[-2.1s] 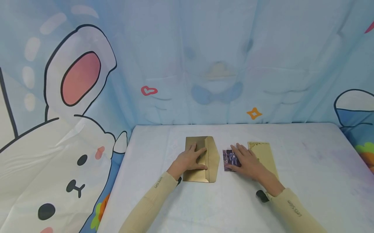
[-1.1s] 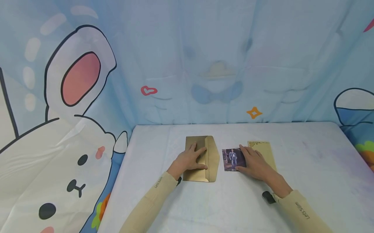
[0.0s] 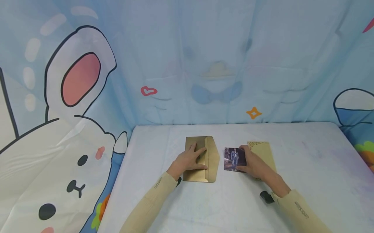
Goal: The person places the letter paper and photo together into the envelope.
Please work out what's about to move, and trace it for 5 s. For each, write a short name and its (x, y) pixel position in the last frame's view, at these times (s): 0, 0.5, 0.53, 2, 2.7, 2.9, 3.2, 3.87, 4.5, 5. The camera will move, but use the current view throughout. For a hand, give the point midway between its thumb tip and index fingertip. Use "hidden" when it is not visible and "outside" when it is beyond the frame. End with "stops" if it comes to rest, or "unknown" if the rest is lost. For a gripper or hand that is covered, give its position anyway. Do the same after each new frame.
small portrait photo: (236, 160) (237, 161) (237, 161) (227, 158) (221, 158) (219, 158) (217, 158) (213, 159) (210, 159) (209, 159)
right hand: (247, 155) (252, 153) (252, 153) (244, 150) (237, 149) (236, 149) (233, 149) (229, 150) (225, 150) (223, 150)

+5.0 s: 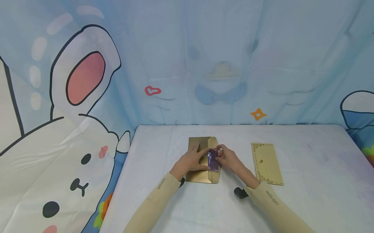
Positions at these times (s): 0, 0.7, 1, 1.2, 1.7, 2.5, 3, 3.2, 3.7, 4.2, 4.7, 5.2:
right hand: (226, 151) (223, 152) (221, 152) (220, 152) (219, 150) (223, 150) (239, 152) (245, 152) (261, 152) (273, 154) (276, 155) (278, 155)

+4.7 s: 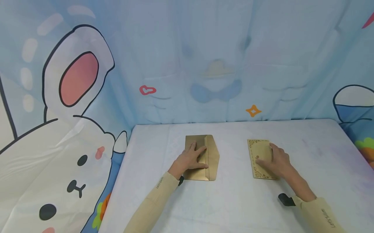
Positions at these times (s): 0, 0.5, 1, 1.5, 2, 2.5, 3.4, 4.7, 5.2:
folded cream letter paper with ornate border: (262, 159) (261, 159) (261, 159) (257, 158) (250, 159) (246, 158) (234, 155) (218, 155) (215, 155)
right hand: (272, 150) (273, 151) (279, 150) (275, 149) (269, 151) (263, 150) (250, 146) (235, 146) (233, 146)

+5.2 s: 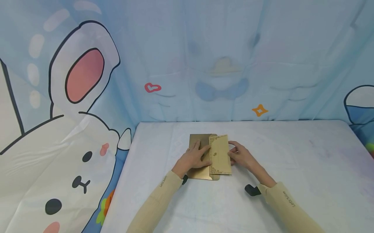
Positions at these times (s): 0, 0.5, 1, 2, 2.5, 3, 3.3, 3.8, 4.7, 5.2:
folded cream letter paper with ornate border: (220, 155) (219, 155) (219, 155) (219, 155) (218, 154) (214, 155) (213, 155) (213, 155) stops
right hand: (237, 146) (237, 147) (238, 147) (237, 146) (236, 145) (230, 148) (228, 148) (226, 148) (222, 148) (220, 148)

